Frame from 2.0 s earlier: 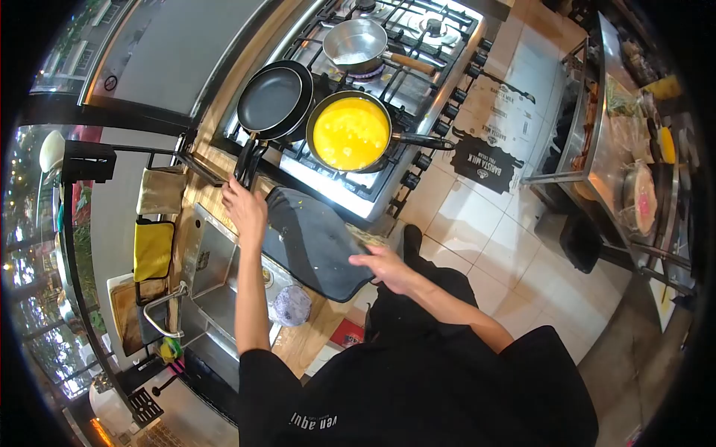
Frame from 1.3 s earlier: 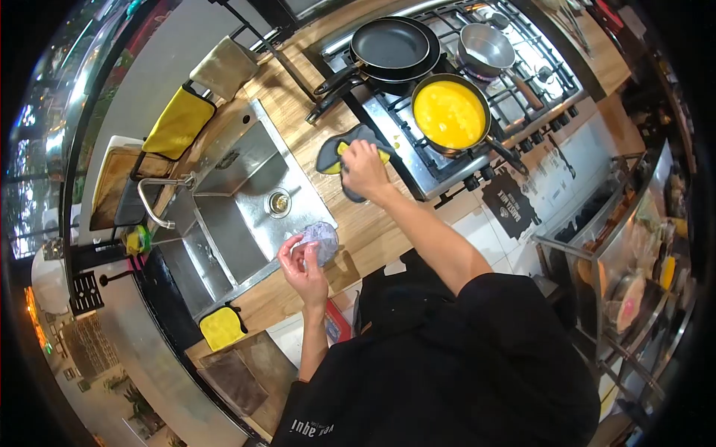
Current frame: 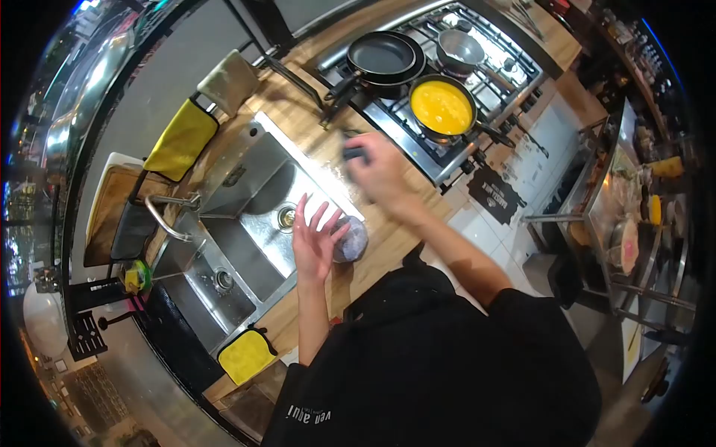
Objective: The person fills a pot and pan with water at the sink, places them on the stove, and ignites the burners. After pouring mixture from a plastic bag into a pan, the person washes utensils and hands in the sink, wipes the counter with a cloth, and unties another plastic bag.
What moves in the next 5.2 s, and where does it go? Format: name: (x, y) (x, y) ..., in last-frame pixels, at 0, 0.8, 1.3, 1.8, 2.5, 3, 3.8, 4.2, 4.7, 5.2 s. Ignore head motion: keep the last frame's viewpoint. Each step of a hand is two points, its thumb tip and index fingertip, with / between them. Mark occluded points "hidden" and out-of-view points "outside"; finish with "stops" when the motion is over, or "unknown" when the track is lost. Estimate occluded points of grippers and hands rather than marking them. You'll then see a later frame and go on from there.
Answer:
yellow and gray cloth: (355, 153) (278, 235) (260, 229) hidden hidden hidden (245, 218) (296, 221) (282, 228) (256, 225)
left hand: (293, 215)/(309, 197) (263, 210)/(272, 210) (275, 225)/(289, 225) (311, 217)/(326, 222) (278, 208)/(291, 208) (252, 210)/(258, 208) (236, 212)/(243, 209) (299, 201)/(299, 203) (275, 217)/(273, 220) (203, 203)/(211, 207)
right hand: (355, 159)/(352, 145) (257, 217)/(264, 216) (258, 230)/(263, 223) (260, 230)/(264, 227) (255, 220)/(260, 219) (251, 230)/(252, 238) (230, 215)/(231, 222) (280, 242)/(281, 239) (281, 238)/(291, 232) (250, 240)/(273, 232)

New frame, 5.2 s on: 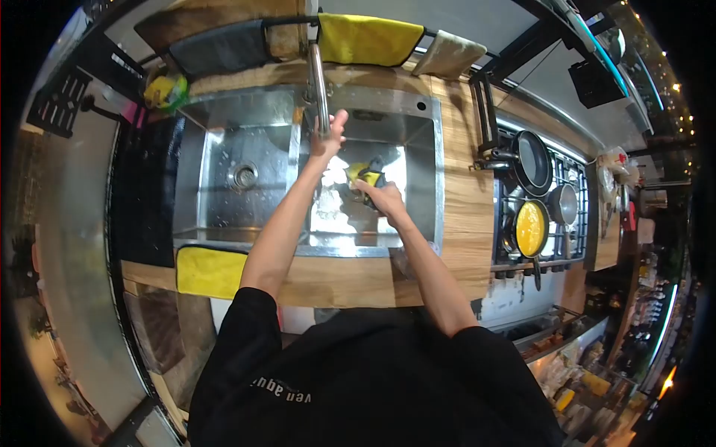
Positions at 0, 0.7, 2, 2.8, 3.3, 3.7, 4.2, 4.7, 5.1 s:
yellow and gray cloth: (367, 181) (363, 185) (354, 177) (345, 172) (341, 169) (354, 175) (342, 181) (340, 166) (355, 167)
curved steel faucet: (319, 84) (342, 88) stops
left hand: (347, 113)/(332, 118) (341, 117)/(336, 128) (346, 161)/(356, 178) (327, 162)/(344, 164) (347, 155)/(358, 164) (363, 164)/(367, 170) (347, 162)/(346, 166) (336, 147)/(339, 151) (377, 166)/(383, 159)
right hand: (354, 189)/(369, 199) (363, 181)/(379, 192) (379, 153)/(387, 151) (343, 178)/(351, 176) (334, 184)/(334, 183) (349, 166)/(345, 172) (329, 189)/(344, 193) (347, 161)/(355, 159) (356, 128)/(355, 136)

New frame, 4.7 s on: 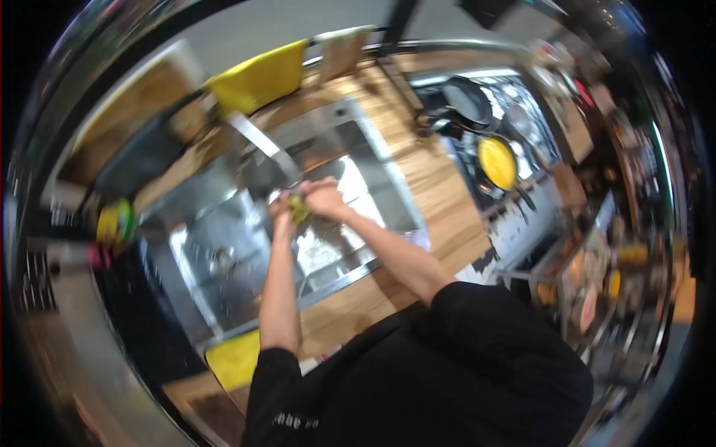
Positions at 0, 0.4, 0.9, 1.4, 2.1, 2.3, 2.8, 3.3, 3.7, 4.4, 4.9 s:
yellow and gray cloth: (298, 207) (311, 202) (330, 195) (296, 197) (303, 211) (298, 208) (298, 208) (296, 208) (296, 208) (293, 201) (303, 207)
left hand: (285, 192)/(290, 193) (329, 192)/(331, 182) (326, 179)/(329, 175) (300, 179)/(310, 178) (307, 190)/(294, 192) (307, 196)/(295, 194) (294, 175)/(303, 188) (303, 189)/(306, 194) (309, 202)/(299, 198) (268, 193)/(284, 179) (312, 202)/(308, 198)
right hand: (301, 201)/(307, 194) (291, 171)/(295, 177) (321, 177)/(307, 176) (276, 197)/(269, 192) (294, 210)/(291, 205) (292, 214)/(288, 210) (291, 214)/(285, 207) (290, 191)/(287, 188) (287, 217)/(285, 223) (292, 187)/(289, 189) (293, 222)/(294, 223)

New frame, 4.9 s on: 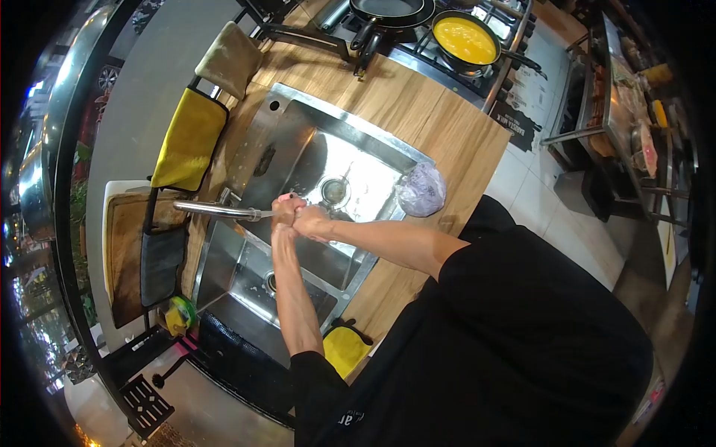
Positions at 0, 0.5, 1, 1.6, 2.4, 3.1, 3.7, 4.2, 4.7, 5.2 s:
yellow and gray cloth: (296, 212) (291, 204) (324, 219) (334, 217) (448, 63) (411, 45) (430, 45) (417, 44) (465, 74) (554, 130)
left hand: (303, 201)/(296, 201) (263, 193)/(286, 187) (306, 201)/(302, 202) (317, 207)/(318, 205) (334, 254)/(333, 254) (368, 235)/(369, 235) (378, 265)/(379, 265) (377, 245)/(376, 244) (382, 239)/(380, 237) (445, 153)/(441, 145)
right hand: (296, 232)/(298, 232) (275, 205)/(276, 207) (300, 222)/(307, 220) (334, 219)/(339, 220) (441, 74)/(442, 60) (416, 68)/(415, 64) (407, 56)/(408, 57) (400, 57)/(403, 59) (464, 89)/(461, 86) (557, 116)/(556, 107)

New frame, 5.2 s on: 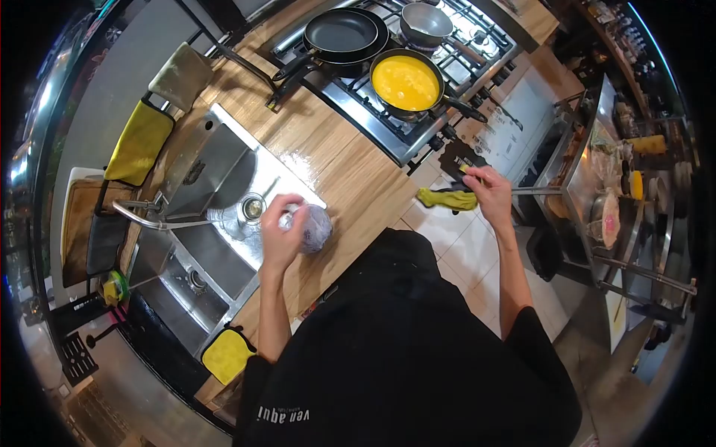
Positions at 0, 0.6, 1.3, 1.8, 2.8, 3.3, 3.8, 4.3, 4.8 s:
yellow and gray cloth: (447, 197) (369, 121) (318, 128) (332, 163) stops
plastic bag with purple contents: (311, 228) (311, 228) (311, 228) (311, 228) (303, 235) (301, 227) (320, 196) (327, 202) (345, 179)
left hand: (303, 208)/(301, 200) (345, 134)/(334, 132) (318, 185)/(312, 176) (332, 151)/(299, 133) (161, 186)/(164, 196) (159, 196)/(157, 195) (172, 218)/(157, 209) (311, 197)/(314, 176) (339, 198)/(341, 178)
right hand: (466, 180)/(468, 170) (421, 87)/(415, 82) (392, 86)/(393, 86) (343, 170)/(347, 136) (299, 252)/(284, 222) (280, 247)/(285, 209) (310, 216)/(298, 191) (313, 186)/(318, 184) (354, 177)/(351, 181)

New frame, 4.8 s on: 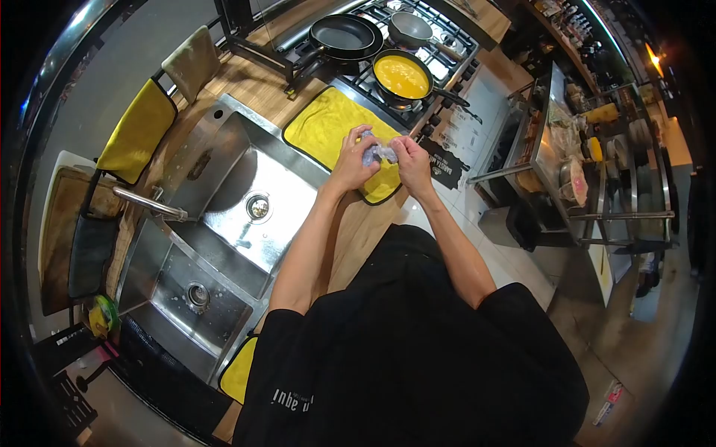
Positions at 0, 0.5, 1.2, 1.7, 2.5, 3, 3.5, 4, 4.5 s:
plastic bag with purple contents: (373, 152) (379, 144) (369, 131) (367, 131) (368, 126) (351, 133) (343, 137) (356, 136) (362, 138)
left hand: (377, 164)/(379, 145) (387, 153)/(389, 139) (373, 141)/(364, 126) (374, 144)/(362, 128) (374, 139)/(356, 124) (318, 127)/(321, 119) (305, 129)/(315, 128) (334, 135)/(336, 132) (333, 132)/(337, 129)
right hand: (394, 141)/(389, 147) (388, 149)/(393, 153) (383, 122)/(392, 130) (378, 119)/(386, 128) (334, 126)/(332, 146) (357, 124)/(353, 122) (343, 125)/(344, 126) (361, 119)/(362, 124) (369, 119)/(367, 118)

